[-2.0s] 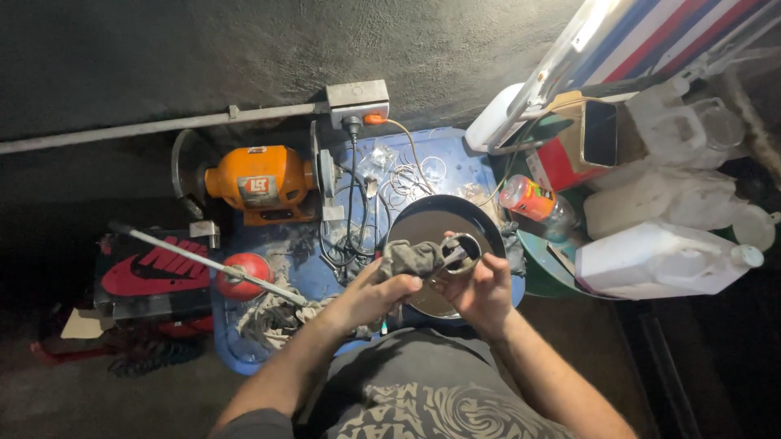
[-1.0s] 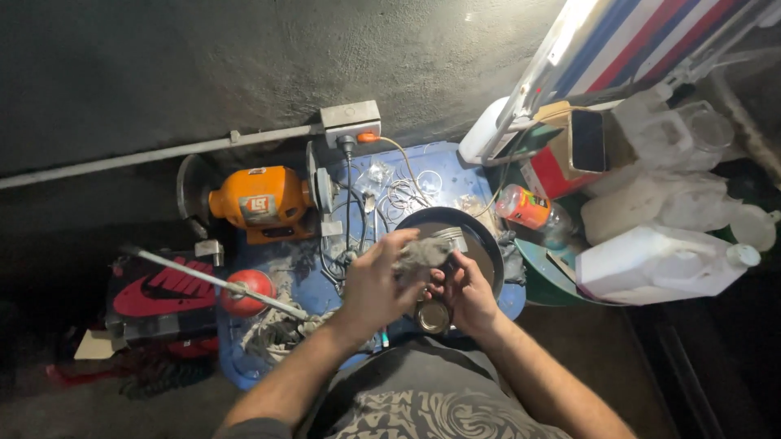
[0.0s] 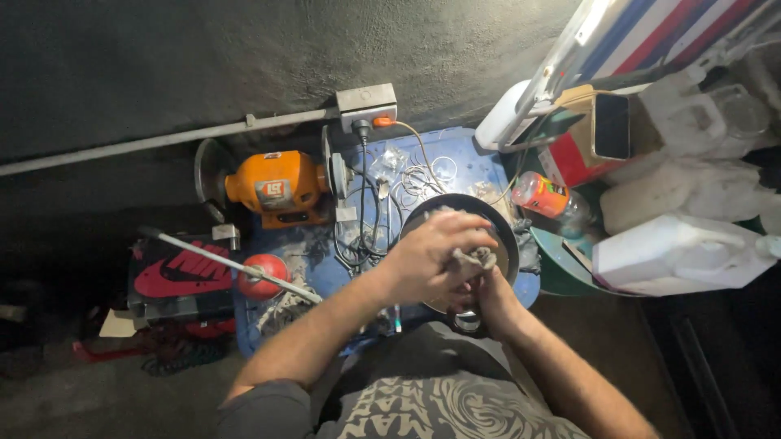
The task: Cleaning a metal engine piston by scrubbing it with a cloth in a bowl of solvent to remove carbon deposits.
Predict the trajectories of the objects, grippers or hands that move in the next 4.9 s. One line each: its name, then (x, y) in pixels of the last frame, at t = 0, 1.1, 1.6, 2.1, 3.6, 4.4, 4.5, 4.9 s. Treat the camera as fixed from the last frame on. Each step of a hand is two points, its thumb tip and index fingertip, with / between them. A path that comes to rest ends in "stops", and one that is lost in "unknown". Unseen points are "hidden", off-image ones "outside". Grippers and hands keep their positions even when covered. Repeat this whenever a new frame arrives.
metal piston with connecting rod: (467, 283) (468, 248) (510, 223) (539, 204) (501, 199) (478, 203) (484, 201) (505, 210)
small grey cleaning rag: (471, 259) (415, 235) (461, 237) (505, 238) (479, 223) (515, 202) (517, 203) (544, 211)
left hand: (482, 271)/(494, 243) (427, 287)/(434, 271) (487, 292)/(473, 264) (507, 254)/(497, 245) (512, 262)/(505, 276) (492, 295)/(510, 266) (496, 294)/(516, 248) (511, 302)/(522, 278)
right hand: (476, 248)/(452, 266) (505, 234)/(458, 255) (564, 198)/(519, 264) (573, 194)/(527, 197) (507, 245)/(510, 193) (483, 239)/(488, 168) (523, 216)/(499, 154) (532, 189)/(479, 178)

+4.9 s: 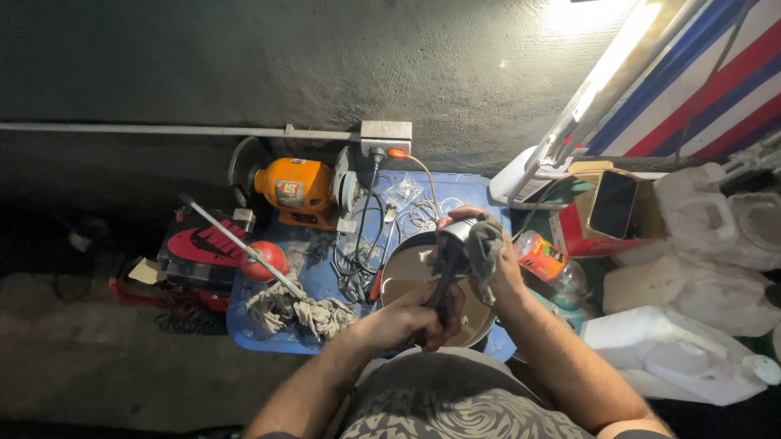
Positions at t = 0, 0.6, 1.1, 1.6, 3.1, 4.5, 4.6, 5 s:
metal piston with connecting rod: (455, 246) (463, 253) (453, 245) (439, 251) (433, 264) (442, 268) (448, 267) (463, 247)
small grey cleaning rag: (483, 254) (496, 263) (476, 264) (495, 249) (463, 272) (473, 282) (468, 289) (489, 262)
left hand: (445, 332)/(463, 315) (461, 334)/(461, 336) (450, 288)/(448, 273) (444, 237)/(445, 284) (430, 285)/(451, 277) (407, 233)/(453, 279) (422, 240)/(463, 258) (455, 255)/(450, 292)
right hand: (470, 230)/(438, 213) (483, 237)/(465, 207) (474, 246)/(463, 211) (478, 234)/(463, 210) (435, 281)/(437, 223) (471, 289)/(469, 248) (451, 291)/(456, 224) (465, 249)/(462, 208)

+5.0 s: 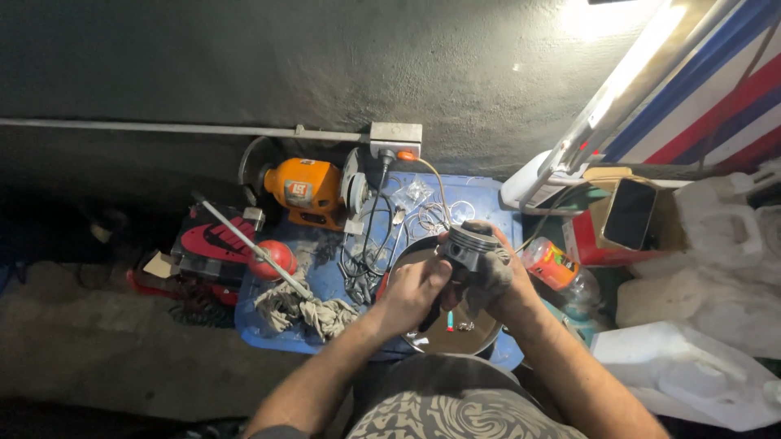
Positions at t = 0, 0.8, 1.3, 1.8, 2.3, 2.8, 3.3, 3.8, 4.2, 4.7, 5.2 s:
metal piston with connecting rod: (464, 256) (456, 257) (462, 248) (465, 250) (470, 251) (472, 253) (458, 253) (451, 255) (455, 259) (438, 267) (433, 271)
small grey cleaning rag: (491, 272) (489, 271) (463, 277) (469, 279) (464, 275) (466, 278) (477, 281) (477, 275) (477, 289) (480, 277) (466, 285)
left hand: (455, 264)/(450, 301) (442, 282)/(432, 227) (436, 276)/(442, 229) (444, 277)/(448, 230) (434, 279)/(452, 237) (431, 276)/(458, 240) (418, 276)/(434, 231) (405, 290)/(416, 271) (437, 279)/(438, 235) (418, 285)/(436, 299) (422, 303)/(449, 289)
right hand: (466, 258)/(465, 216) (471, 254)/(463, 230) (460, 267)/(466, 236) (462, 262)/(466, 231) (462, 261)/(473, 237) (456, 251)/(462, 232) (476, 256)/(465, 231) (473, 259)/(461, 239) (467, 260)/(443, 225) (473, 278)/(429, 230) (451, 284)/(432, 237)

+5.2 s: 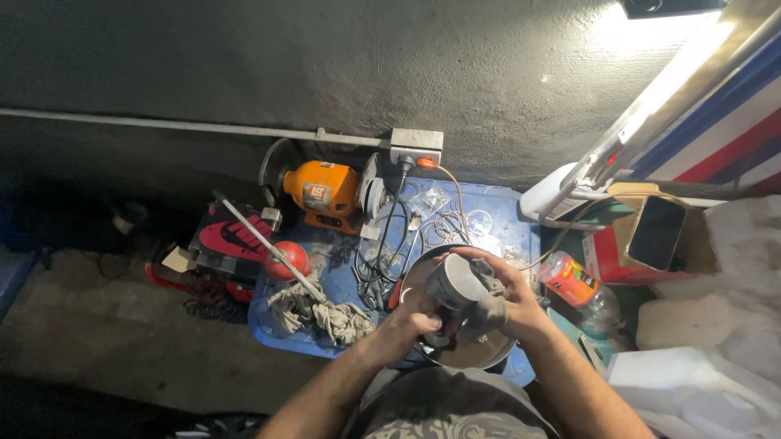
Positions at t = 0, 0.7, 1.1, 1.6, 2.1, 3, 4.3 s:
metal piston with connecting rod: (453, 288) (447, 283) (465, 283) (462, 271) (445, 249) (452, 275) (463, 282)
small grey cleaning rag: (487, 305) (512, 269) (522, 289) (510, 279) (512, 268) (526, 276) (532, 278)
left hand: (441, 321)/(468, 307) (430, 282)/(444, 305) (438, 272)/(455, 317) (428, 252)/(475, 309) (414, 230)/(472, 250) (451, 277)/(457, 289) (470, 314)/(454, 290)
right hand: (472, 304)/(454, 253) (567, 248)/(512, 235) (511, 273)/(495, 257) (500, 261)/(483, 254) (527, 277)/(528, 258) (507, 286)/(521, 270) (532, 264)/(510, 263)

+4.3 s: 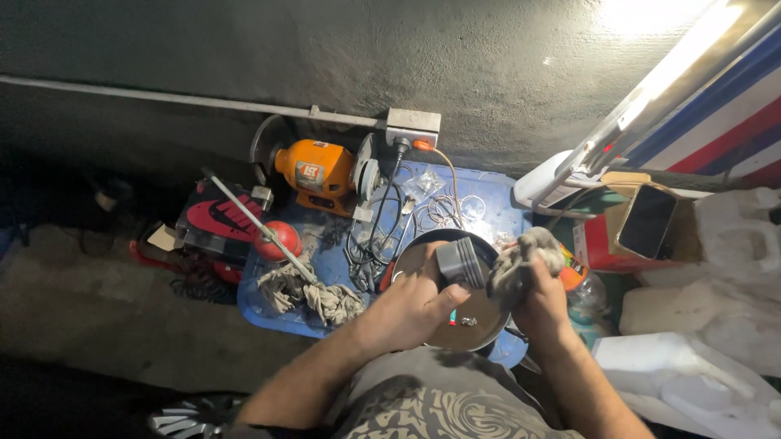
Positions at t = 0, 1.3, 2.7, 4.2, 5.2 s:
metal piston with connecting rod: (458, 263) (461, 284) (461, 292) (433, 262) (516, 294)
small grey cleaning rag: (525, 262) (494, 296) (493, 295) (503, 253) (477, 206)
left hand: (464, 295)/(448, 271) (470, 282)/(454, 273) (460, 312)/(451, 272) (435, 269)/(432, 266) (407, 273)/(405, 273)
right hand: (525, 249)/(503, 247) (470, 302)/(464, 291) (473, 306)/(469, 294) (496, 255)/(501, 243) (544, 283)/(512, 275)

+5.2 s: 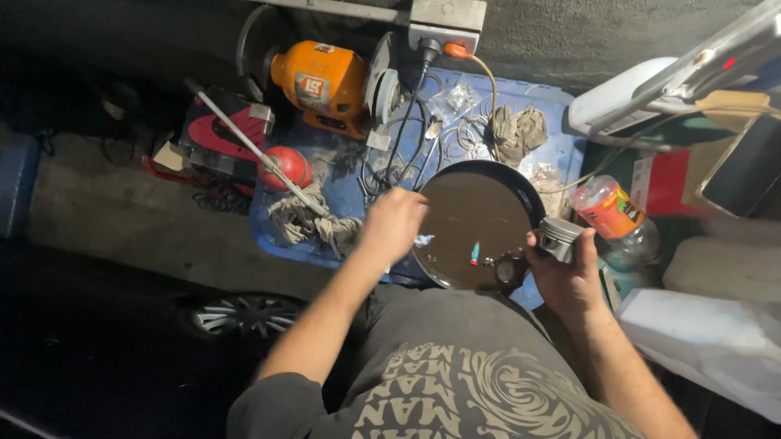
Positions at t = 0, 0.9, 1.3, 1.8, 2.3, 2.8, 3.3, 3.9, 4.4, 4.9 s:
metal piston with connecting rod: (553, 241) (546, 242) (536, 242) (549, 239) (527, 237) (530, 232) (530, 230) (534, 232) (539, 238) (542, 244)
thin curved piston ring piece: hidden (470, 219) (485, 223) (513, 230) hidden hidden hidden (503, 187) (517, 194) (510, 196)
left hand: (428, 210)/(426, 209) (442, 219)/(440, 217) (468, 247)/(475, 244) (517, 253)/(504, 245) (499, 221)/(484, 232) (503, 230)/(507, 230) (514, 224)/(508, 228) (528, 244)/(519, 243) (532, 256)/(520, 255) (526, 257)/(516, 258)
right hand: (590, 232)/(551, 219) (553, 244)/(544, 218) (520, 244)/(524, 230) (526, 240)/(530, 227) (542, 223)/(527, 223) (532, 241)/(526, 216) (538, 235)/(528, 210) (537, 246)/(521, 216) (540, 251)/(525, 231) (534, 252)/(525, 231)

